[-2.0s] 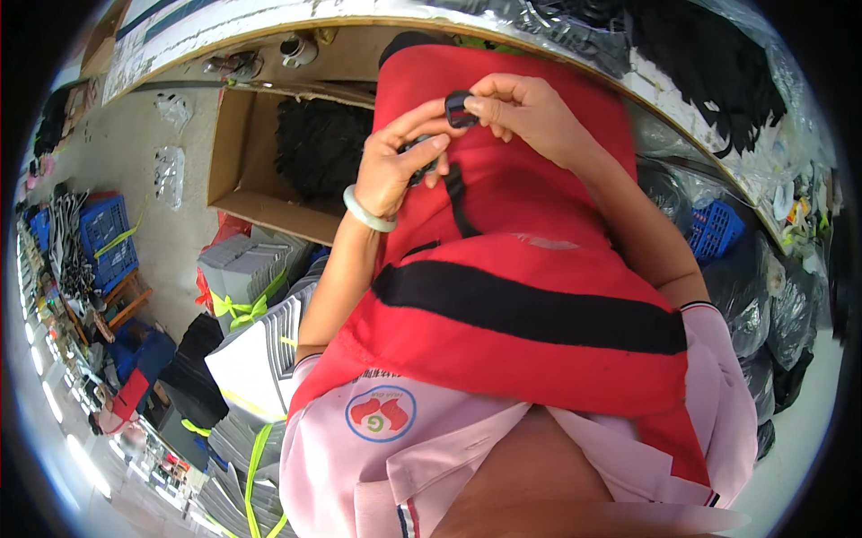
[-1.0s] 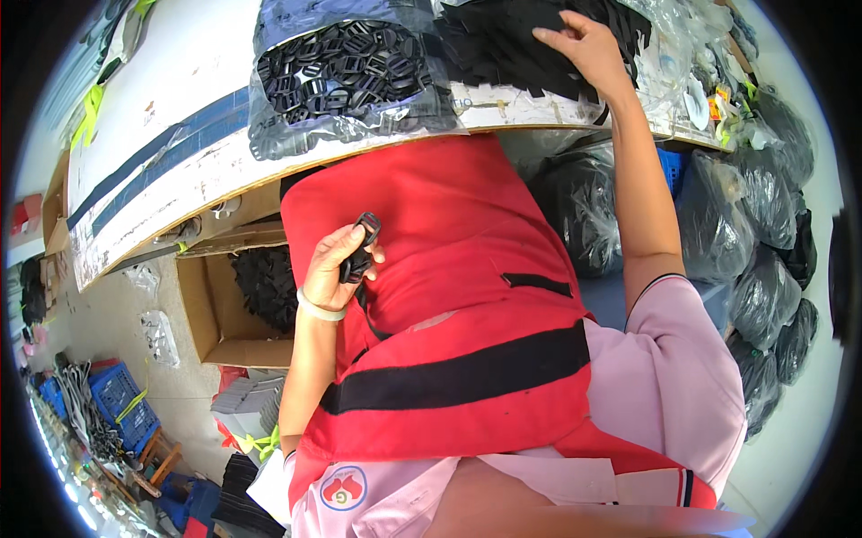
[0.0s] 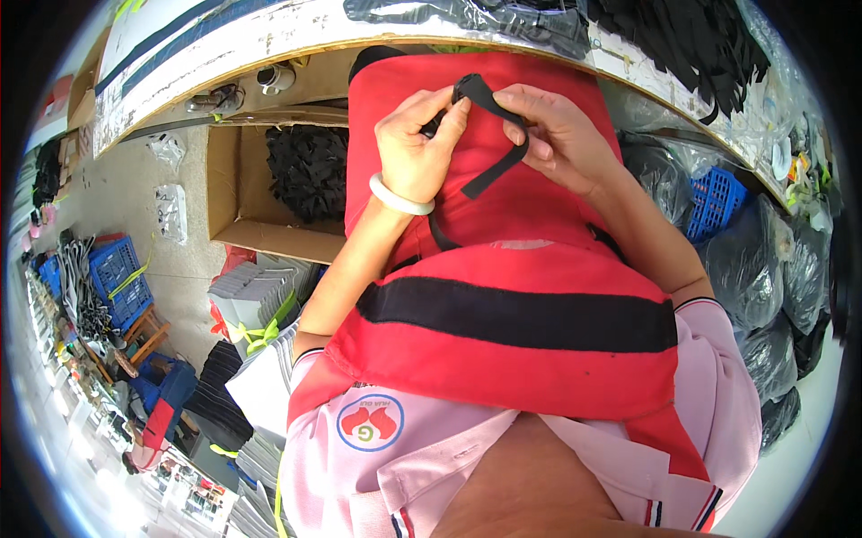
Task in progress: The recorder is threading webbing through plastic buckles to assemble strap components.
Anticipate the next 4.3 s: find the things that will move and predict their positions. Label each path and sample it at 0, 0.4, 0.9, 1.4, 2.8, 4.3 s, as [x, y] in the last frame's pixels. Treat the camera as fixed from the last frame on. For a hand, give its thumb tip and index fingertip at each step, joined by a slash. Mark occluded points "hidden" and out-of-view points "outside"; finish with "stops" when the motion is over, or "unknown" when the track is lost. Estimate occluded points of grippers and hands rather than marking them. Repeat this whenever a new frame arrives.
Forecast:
black plastic buckle: [466, 87] [467, 95] [464, 92] [473, 110] [462, 103] [341, 174]
black webbing strip: [519, 128] [518, 131] [512, 129] [495, 138] [477, 126] [347, 159]
left hand: [465, 111]/[465, 93] [468, 116]/[468, 101] [461, 115]/[460, 98] [459, 127]/[460, 111] [459, 117]/[458, 93] [325, 189]/[319, 165]
right hand: [508, 96]/[502, 110] [506, 98]/[500, 112] [504, 98]/[491, 107] [485, 97]/[472, 100] [480, 107]/[476, 97] [426, 141]/[417, 122]

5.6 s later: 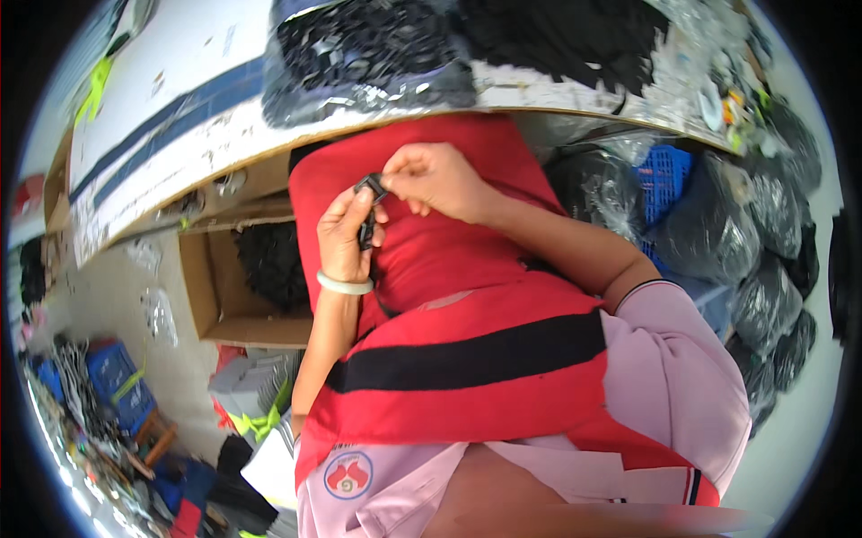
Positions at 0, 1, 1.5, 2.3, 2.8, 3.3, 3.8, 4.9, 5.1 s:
black plastic buckle: [370, 187] [389, 191] [396, 196] [400, 200] [396, 195] [403, 183] [383, 171] [386, 188] [388, 189]
black webbing strip: hidden hidden hidden hidden hidden hidden [426, 200] [389, 206] [388, 208]
handful of black buckles: [366, 233] [378, 232] [383, 236] [385, 240] [385, 239] [389, 228] [357, 206] [373, 227] [369, 227]
left hand: [363, 192]/[372, 189] [388, 199]/[391, 188] [393, 203]/[398, 192] [397, 209]/[401, 197] [391, 200]/[399, 206] [395, 193]/[401, 201] [389, 188]/[386, 180] [367, 184]/[380, 182] [363, 186]/[375, 182]
right hand: [386, 183]/[384, 186] [531, 74]/[529, 58] [541, 65]/[534, 53] [533, 79]/[539, 65] [536, 79]/[540, 69] [559, 1]/[558, 5] [404, 177]/[409, 191] [389, 180]/[380, 179] [388, 185]/[381, 185]

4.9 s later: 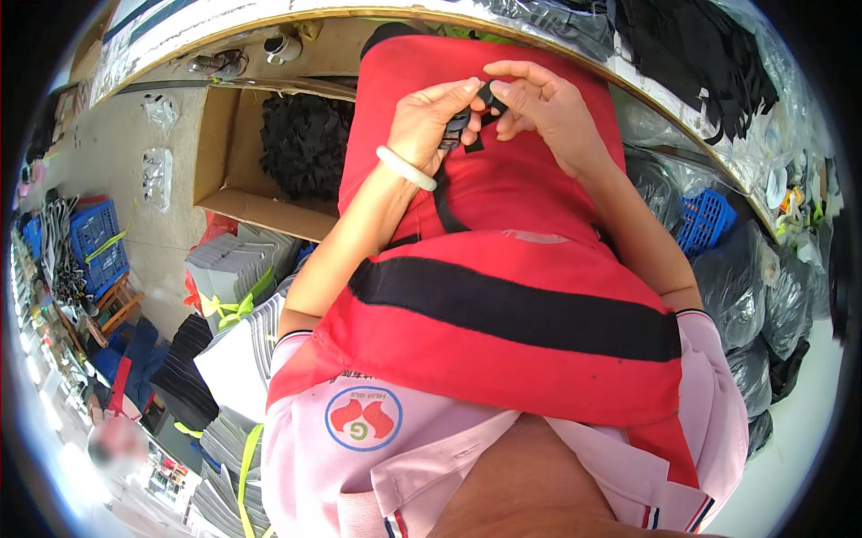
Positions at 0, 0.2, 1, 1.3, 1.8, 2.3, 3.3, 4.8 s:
black plastic buckle: [490, 95] [489, 98] [482, 81] [479, 81] [490, 125] [385, 155] hidden hidden
black webbing strip: [485, 114] [481, 117] [490, 106] [483, 101] [485, 109] [392, 134] hidden hidden
black plastic buckle: hidden hidden hidden hidden hidden hidden [460, 119] [507, 68]
handful of black buckles: [455, 129] [450, 128] [434, 102] hidden hidden hidden [432, 155] [460, 95]
left hand: [471, 83]/[482, 88] [464, 83]/[474, 86] [475, 92]/[476, 78] [471, 94]/[477, 80] [471, 132]/[486, 121] [359, 153]/[367, 133] [443, 104]/[468, 135] [501, 88]/[506, 76]
right hand: [503, 87]/[487, 84] [496, 93]/[482, 91] [493, 88]/[502, 93] [505, 77]/[492, 75] [505, 79]/[493, 86] [417, 104]/[413, 93] [475, 116]/[472, 114] [539, 91]/[530, 108]

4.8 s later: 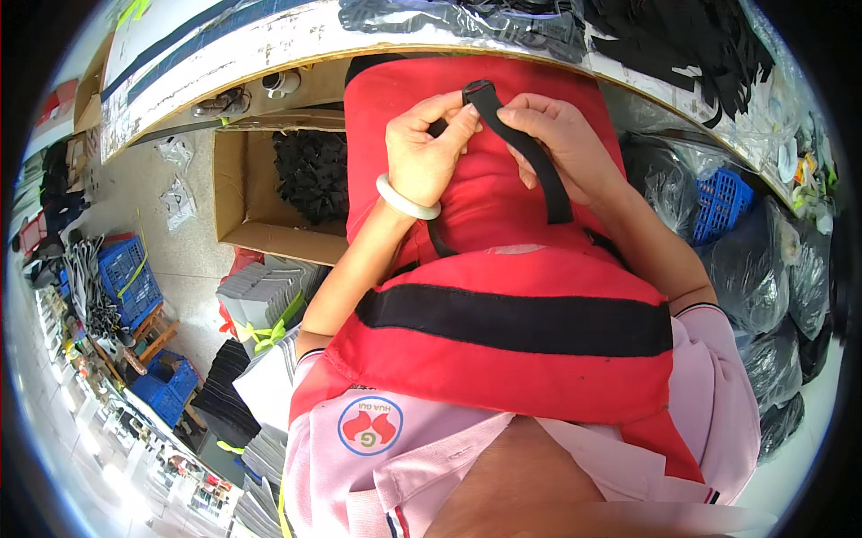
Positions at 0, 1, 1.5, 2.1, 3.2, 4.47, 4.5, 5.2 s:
black plastic buckle: [478, 91] [453, 98] [462, 131] [411, 173] hidden hidden hidden hidden
black webbing strip: [531, 149] [480, 128] [459, 150] [420, 153] hidden hidden hidden hidden
black webbing strip: hidden hidden hidden hidden [482, 151] [478, 142] [480, 143] [458, 131]
handful of black buckles: [436, 128] hidden hidden hidden [425, 169] hidden hidden hidden
left hand: [475, 113]/[479, 99] [445, 104]/[451, 96] [445, 134]/[454, 123] [385, 177]/[399, 167] [434, 124]/[445, 130] [441, 134]/[436, 124] [440, 134]/[435, 123] [428, 114]/[435, 108]
right hand: [509, 113]/[504, 131] [487, 114]/[487, 119] [475, 119]/[467, 127] [453, 128]/[451, 116] [457, 123]/[450, 112] [454, 109]/[449, 97] [453, 108]/[448, 98] [462, 118]/[467, 124]

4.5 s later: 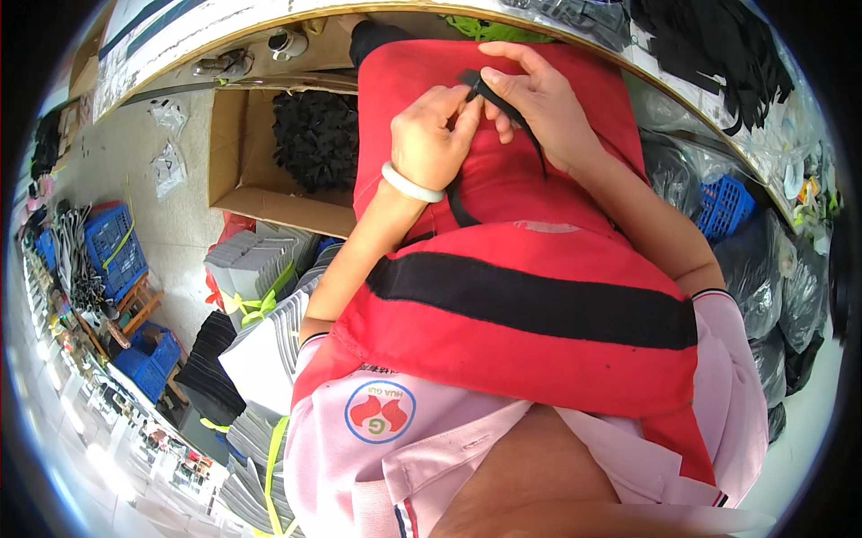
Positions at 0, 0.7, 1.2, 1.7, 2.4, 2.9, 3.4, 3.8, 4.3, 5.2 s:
black plastic buckle: [470, 82] [469, 75] [484, 101] [475, 120] hidden hidden hidden hidden hidden hidden
black webbing strip: [515, 114] [496, 99] [482, 120] [474, 102] hidden hidden hidden hidden hidden hidden
black plastic buckle: hidden hidden hidden hidden [383, 127] [469, 115] [446, 100] [452, 95] [455, 82] [466, 99]
black webbing strip: hidden hidden hidden hidden hidden [493, 108] [513, 121] [515, 140] [507, 131] [479, 89]
left hand: [471, 101]/[468, 89] [464, 78]/[470, 73] [475, 114]/[480, 95] [455, 129]/[465, 119] [384, 125]/[386, 101] [471, 122]/[473, 109] [442, 101]/[445, 88] [462, 105]/[461, 89] [458, 106]/[454, 94] [447, 89]/[460, 88]
right hand: [493, 75]/[484, 66] [503, 86]/[506, 93] [499, 92]/[493, 100] [485, 86]/[488, 76] [666, 88]/[672, 78] [502, 105]/[495, 97] [489, 96]/[486, 101] [483, 105]/[482, 120] [478, 92]/[467, 75] [483, 96]/[477, 82]

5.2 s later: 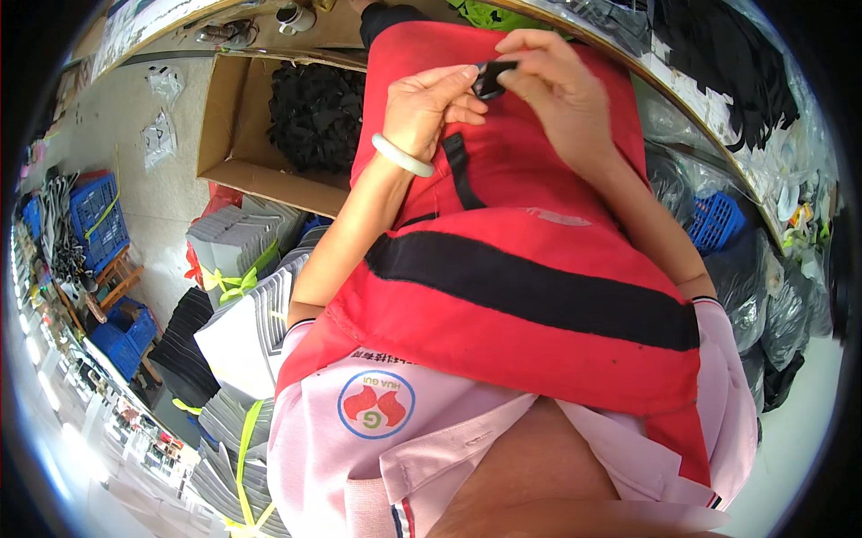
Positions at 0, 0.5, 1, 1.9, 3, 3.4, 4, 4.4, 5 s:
black webbing strip: [498, 73] [497, 106] [487, 110] [486, 105] hidden hidden hidden hidden hidden
handful of black buckles: hidden hidden hidden hidden hidden hidden outside [551, 5] [481, 63]
left hand: [465, 69]/[476, 71] [471, 80]/[471, 62] [472, 100]/[480, 83] [466, 104]/[472, 81] [400, 37]/[404, 18] outside outside outside [501, 16]/[517, 19]
right hand: [505, 77]/[499, 64] [499, 90]/[505, 104] [509, 75]/[494, 80] [502, 99]/[497, 101] [514, 121]/[509, 117] [536, 115]/[531, 107] [552, 89]/[542, 84] [599, 16]/[584, 11] [605, 26]/[589, 33]

